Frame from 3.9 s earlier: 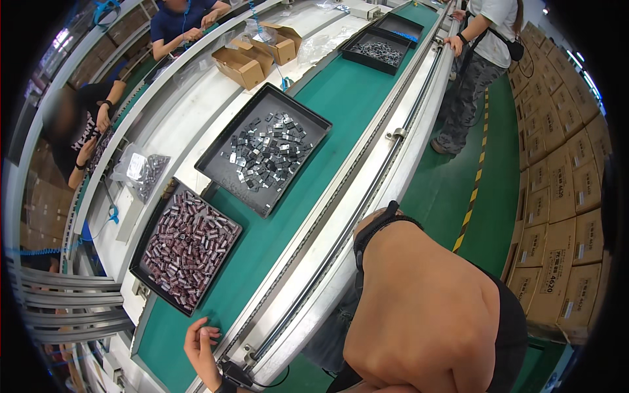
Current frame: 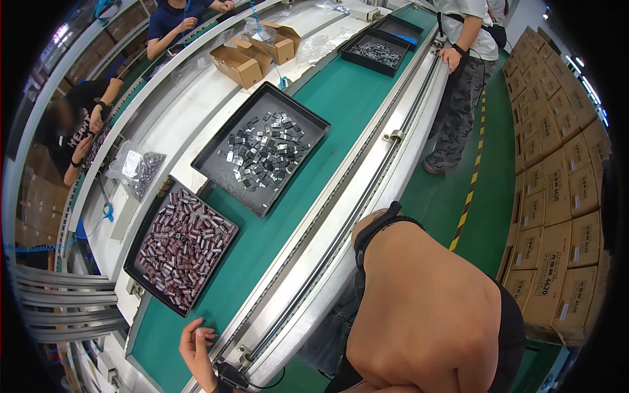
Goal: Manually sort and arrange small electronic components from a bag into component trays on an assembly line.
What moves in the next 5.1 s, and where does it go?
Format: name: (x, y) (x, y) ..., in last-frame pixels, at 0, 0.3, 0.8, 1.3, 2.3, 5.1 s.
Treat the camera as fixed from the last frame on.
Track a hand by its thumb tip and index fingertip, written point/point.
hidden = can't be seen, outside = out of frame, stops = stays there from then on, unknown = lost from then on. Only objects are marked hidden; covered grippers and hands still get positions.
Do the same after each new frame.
left hand: (198, 328)/(200, 320) (196, 325)/(198, 316) (190, 314)/(191, 305) (197, 301)/(198, 293) (203, 327)/(203, 318) (204, 328)/(206, 319)
right hand: (485, 369)/(464, 344) (505, 360)/(483, 340) (255, 252)/(264, 256) (272, 158)/(271, 171) unknown

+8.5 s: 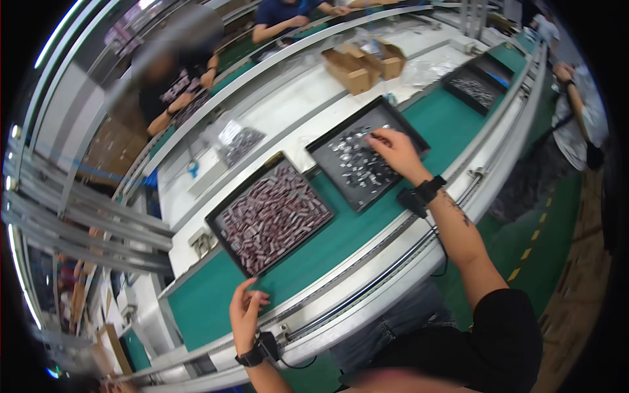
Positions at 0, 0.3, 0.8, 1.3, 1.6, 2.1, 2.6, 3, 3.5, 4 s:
black tray of small silver and black components: (367, 153) (367, 153) (367, 153) (367, 153) (367, 153) (367, 153) (367, 153) (367, 153) (367, 153) (378, 144)
right hand: (369, 141)/(372, 139) (367, 143)/(366, 139) (373, 140)/(370, 136) (372, 142)/(369, 139) (373, 142)/(368, 139) (375, 131)/(370, 128) (379, 130)/(375, 121) (375, 139)/(374, 134) (399, 120)/(408, 109) (405, 108)/(408, 122)

